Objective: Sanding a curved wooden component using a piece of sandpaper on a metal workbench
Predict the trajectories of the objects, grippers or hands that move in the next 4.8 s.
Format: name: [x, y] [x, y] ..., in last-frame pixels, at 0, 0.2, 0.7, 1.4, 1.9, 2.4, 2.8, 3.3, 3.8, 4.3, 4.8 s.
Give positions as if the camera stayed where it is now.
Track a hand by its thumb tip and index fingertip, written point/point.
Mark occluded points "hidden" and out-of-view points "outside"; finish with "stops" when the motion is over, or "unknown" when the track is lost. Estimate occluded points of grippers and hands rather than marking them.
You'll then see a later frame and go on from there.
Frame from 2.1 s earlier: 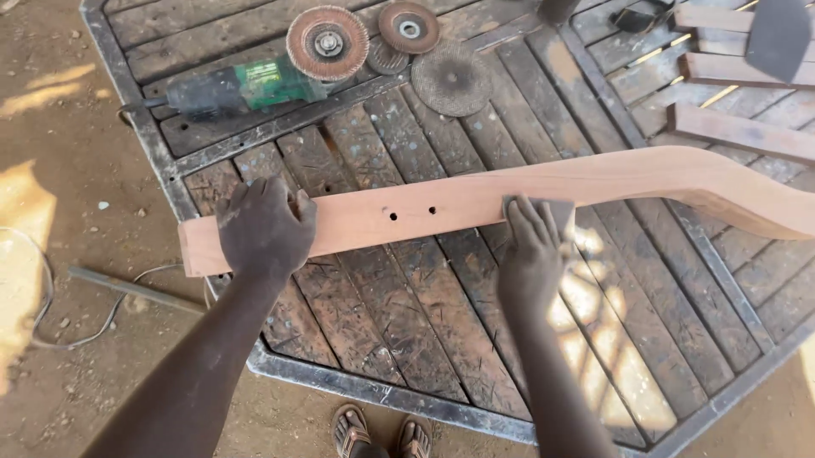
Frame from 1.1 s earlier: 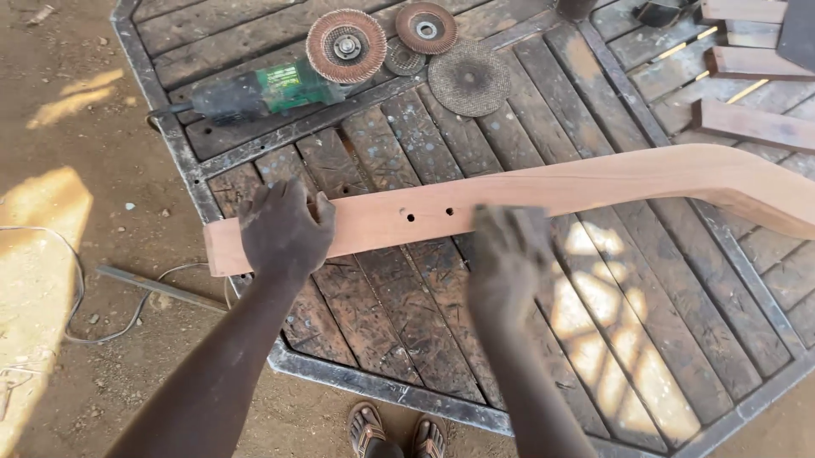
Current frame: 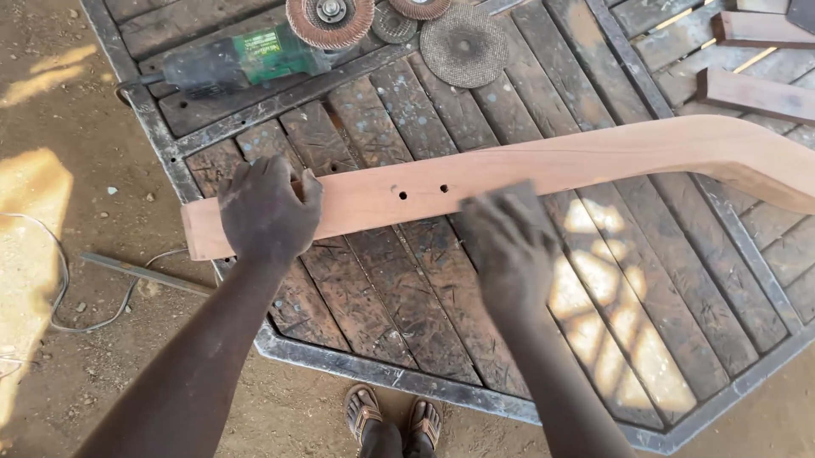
dark sandpaper piece: [504, 211] [467, 220] [611, 186] [544, 179] [588, 166] [427, 188] [322, 209] [337, 236] [345, 245] [316, 264] [348, 320]
curved wooden component: [534, 167] [532, 167] [534, 168] [535, 164] [534, 162] [487, 173] [484, 171] [518, 161] [530, 160] [528, 163] [519, 169]
left hand: [307, 171]/[291, 187] [304, 170]/[292, 186] [305, 169]/[292, 187] [304, 169]/[287, 188] [303, 172]/[289, 188] [274, 162]/[272, 181] [238, 164]/[256, 176] [240, 174]/[246, 188] [225, 154]/[231, 172] [220, 147]/[228, 170] [213, 143]/[219, 173]
right hand: [486, 241]/[468, 210] [450, 241]/[439, 203] [573, 168]/[577, 149] [527, 194]/[512, 173] [549, 178]/[547, 150] [402, 214]/[396, 183] [299, 241]/[283, 194] [316, 263]/[305, 223] [321, 247]/[315, 224] [278, 297]/[270, 267] [369, 310]/[367, 306]

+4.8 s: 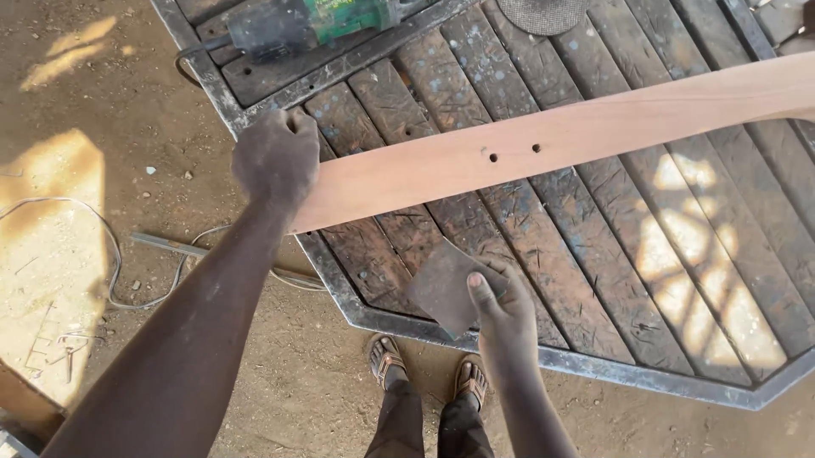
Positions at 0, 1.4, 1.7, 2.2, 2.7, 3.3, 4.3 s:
dark sandpaper piece: [451, 288] [484, 321] [481, 326] [718, 161] [628, 172] [595, 178] [666, 165]
curved wooden component: [629, 121] [642, 124] [644, 123] stops
left hand: [295, 111]/[299, 143] [322, 120]/[316, 136] [340, 143]/[334, 159] [346, 149]/[338, 168] stops
right hand: [475, 276]/[467, 273] [471, 362]/[483, 318] [475, 345]/[459, 296] [668, 176]/[674, 126] [611, 196]/[579, 160] [587, 211]/[565, 170] [626, 206]/[606, 153]

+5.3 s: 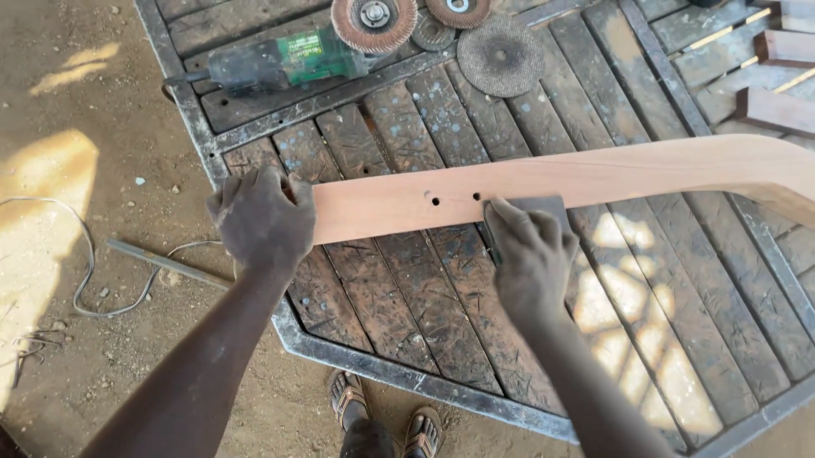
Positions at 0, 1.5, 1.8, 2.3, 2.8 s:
dark sandpaper piece: [528, 224] [459, 233] [472, 237] [494, 235] [536, 228]
right hand: [515, 249]/[494, 207] [443, 273]/[426, 223] [459, 262]/[443, 219] [473, 266]/[462, 213] [491, 258]/[485, 209]

